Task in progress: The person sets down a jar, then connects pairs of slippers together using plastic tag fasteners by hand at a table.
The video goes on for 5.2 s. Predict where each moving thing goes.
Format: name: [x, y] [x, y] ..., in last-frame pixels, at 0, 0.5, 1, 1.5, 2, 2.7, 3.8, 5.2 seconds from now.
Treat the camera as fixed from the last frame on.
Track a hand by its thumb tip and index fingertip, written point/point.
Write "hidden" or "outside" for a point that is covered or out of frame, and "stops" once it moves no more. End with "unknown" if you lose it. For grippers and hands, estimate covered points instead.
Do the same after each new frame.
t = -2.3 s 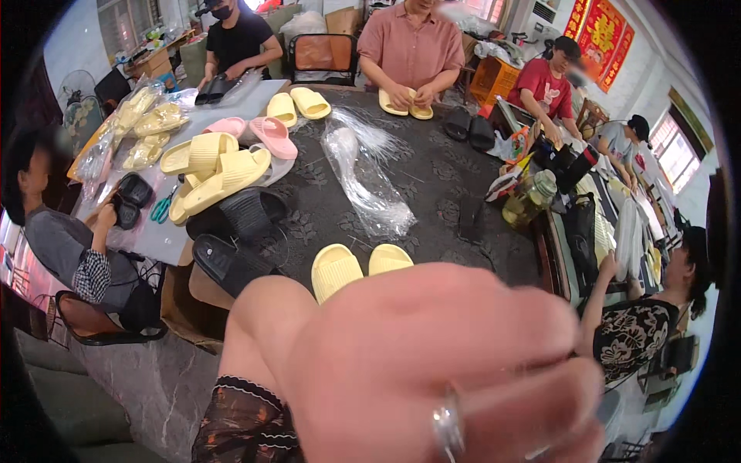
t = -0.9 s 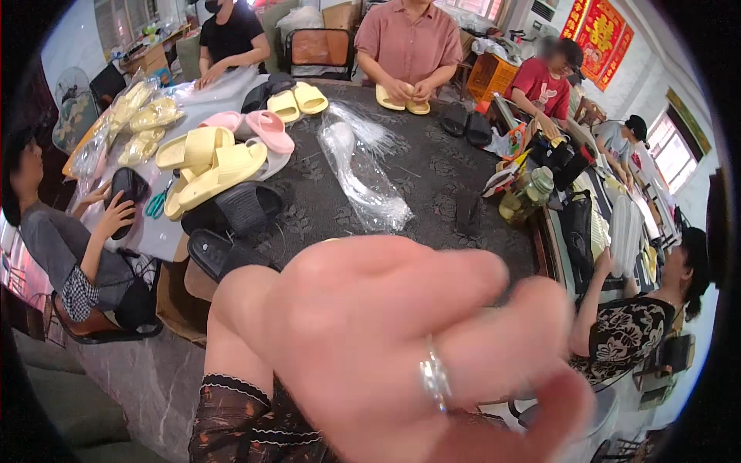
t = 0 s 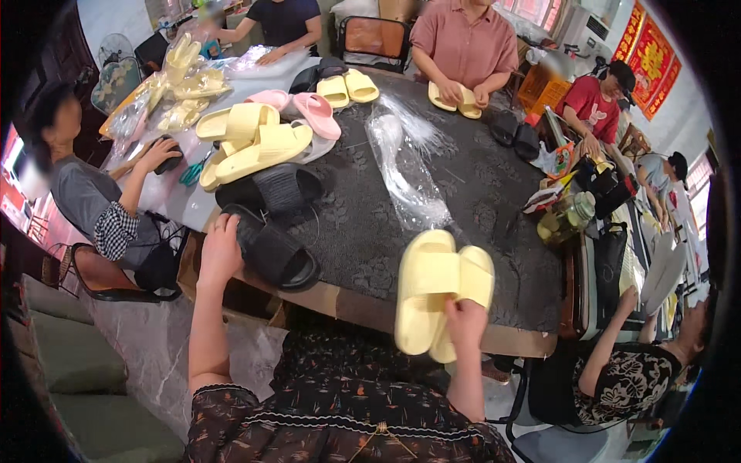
pair of yellow slippers: [443, 295] [537, 310] [539, 300] stops
pair of black slippers: [271, 222] [289, 224] [392, 279] [394, 282] [406, 279] [400, 291] stops
thin plastic tag fastener: hidden [298, 222] [384, 276] [385, 289] [392, 294] [411, 255] stops
left hand: [237, 241]/[239, 218] [292, 227]/[281, 205] [370, 276]/[372, 274] [370, 283]/[380, 245] [383, 301]/[393, 287] [406, 256]/[408, 252] [401, 256]/[401, 253] [400, 257]/[399, 254]
right hand: [449, 299]/[455, 310] [541, 304]/[545, 317] [508, 300]/[528, 291] [435, 294]/[435, 274] [398, 304]/[400, 300] [417, 260]/[420, 257] [415, 263]/[417, 262] [412, 264]/[416, 265]

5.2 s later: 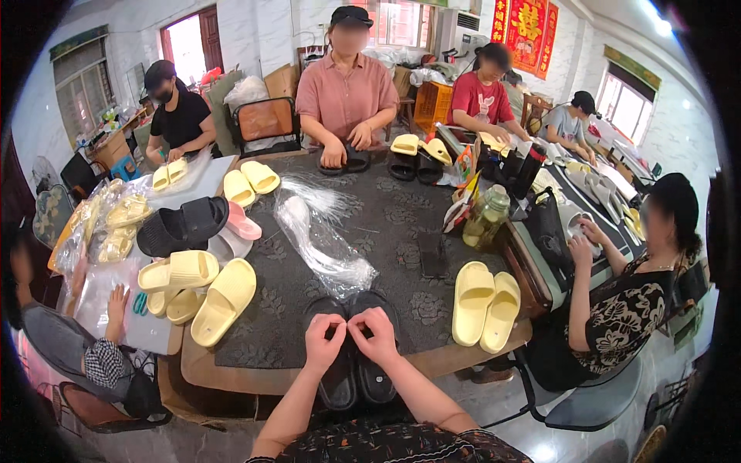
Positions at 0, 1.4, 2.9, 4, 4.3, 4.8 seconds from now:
pair of black slippers: [354, 353] [354, 353] [493, 293] [564, 243] stops
pair of yellow slippers: [225, 301] [225, 301] [341, 346] [344, 348] [348, 349] [349, 354]
thin plastic tag fastener: [347, 323] [351, 358] hidden hidden hidden hidden
left hand: [340, 324]/[338, 321] [284, 307]/[255, 283] [322, 351]/[315, 323] [340, 355]/[329, 329] [344, 361]/[334, 330] [351, 303]/[347, 290]
right hand: [352, 325]/[356, 325] [355, 353]/[363, 344] [497, 282]/[509, 286] [389, 337]/[387, 315] [383, 337]/[387, 316] [370, 300]/[380, 300]

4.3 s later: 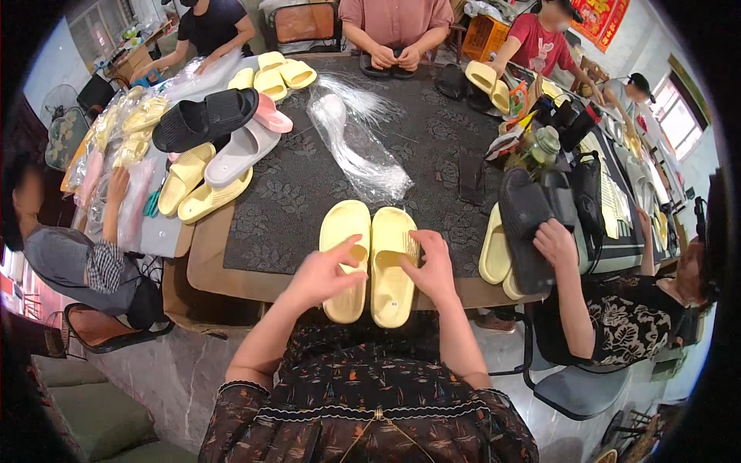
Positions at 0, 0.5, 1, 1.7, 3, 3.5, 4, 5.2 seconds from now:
left hand: [363, 276]/[358, 240] [381, 213]/[379, 197] [377, 201]/[378, 196] [377, 205]/[377, 202] [375, 206]/[375, 209] [376, 203]/[379, 206] stops
right hand: [408, 255]/[417, 233] [400, 213]/[409, 215] [385, 210]/[389, 207] [388, 209]/[390, 208] [384, 210]/[383, 211] stops

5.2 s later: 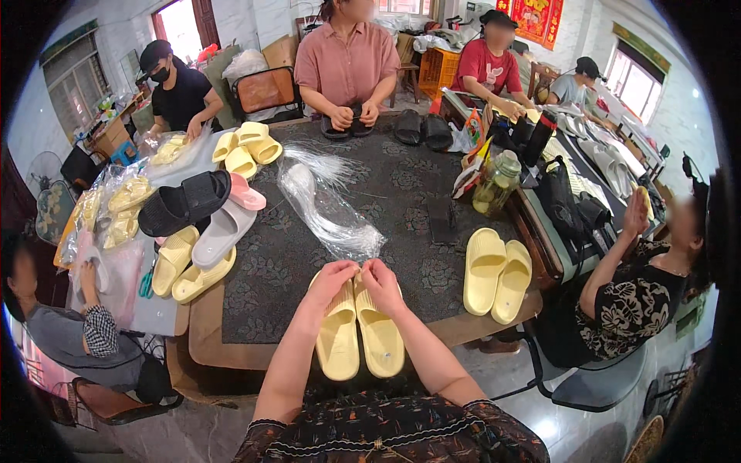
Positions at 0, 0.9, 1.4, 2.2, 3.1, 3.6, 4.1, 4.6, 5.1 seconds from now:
pair of yellow slippers: [359, 325] [359, 325] [359, 325] [350, 318] [512, 244] [492, 249] stops
pair of black slippers: [185, 203] [185, 203] [185, 203] [202, 215] [352, 316] [357, 303] [353, 324] [363, 327] [364, 328]
left hand: [356, 268]/[361, 269] [357, 261]/[361, 262] [220, 210]/[197, 205] [185, 221]/[157, 221] [328, 312]/[311, 281] [345, 318]/[314, 291] [299, 316]/[295, 291] [337, 312]/[331, 292] [339, 314]/[331, 294]
right hand: [363, 269]/[364, 272] [368, 264]/[369, 264] [385, 300]/[388, 296] [353, 320]/[372, 309] [519, 243]/[527, 248] [362, 324]/[370, 302] [403, 313]/[392, 300] [376, 259]/[380, 260] [383, 256]/[388, 258]

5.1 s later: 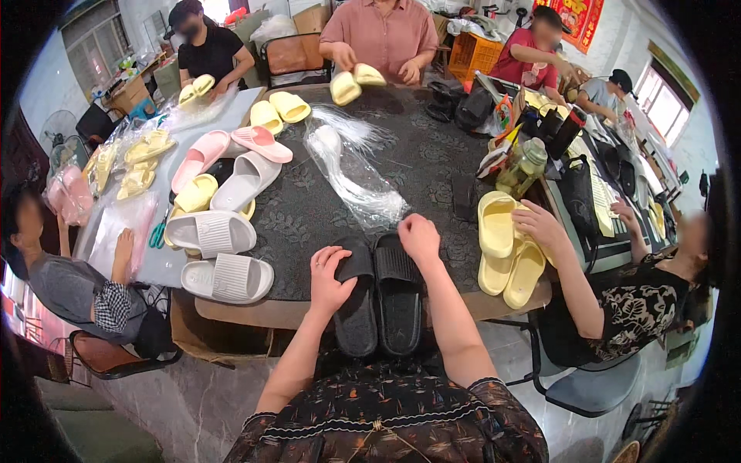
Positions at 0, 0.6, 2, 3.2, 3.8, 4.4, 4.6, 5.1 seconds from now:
thin plastic tag fastener: [401, 222] hidden [355, 309] [353, 280] [421, 286] [384, 325] [380, 301] [375, 285]
left hand: [353, 276]/[348, 255] [349, 278]/[345, 255] [334, 273]/[332, 269] [345, 233]/[348, 234] [341, 231]/[343, 234] [361, 237]/[356, 233] [388, 239]/[384, 235] [396, 254]/[394, 253]
right hand: [403, 224]/[407, 227] [582, 288]/[568, 294] [379, 336]/[387, 337] [357, 306]/[361, 302] [477, 295]/[476, 295] [401, 313]/[401, 321] [396, 295]/[394, 299] [386, 286]/[391, 289]

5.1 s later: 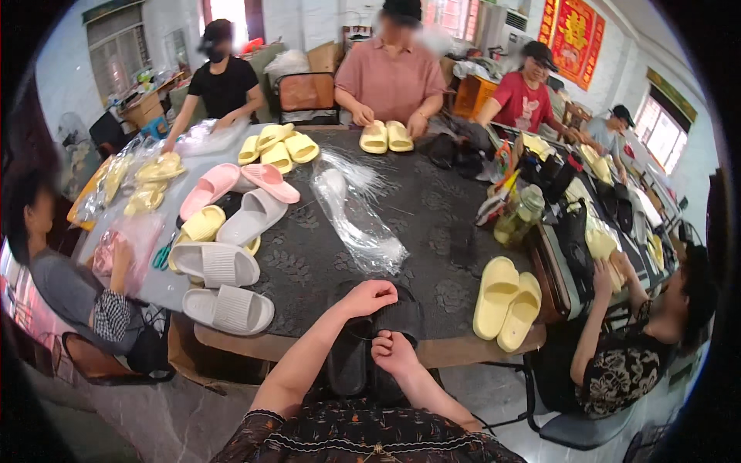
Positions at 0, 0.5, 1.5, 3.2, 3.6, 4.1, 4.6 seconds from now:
thin plastic tag fastener: [373, 326] [378, 323] [373, 274] [376, 275] [376, 275] [378, 275] [377, 281]
left hand: [395, 299]/[394, 298] [387, 291]/[387, 290] [365, 270]/[368, 266] [370, 270]/[374, 269] [370, 272]/[374, 271] [371, 274]/[373, 274] [372, 280]/[375, 281]
right hand: [384, 329]/[388, 332] [397, 336]/[388, 334] [380, 278]/[379, 279] stops

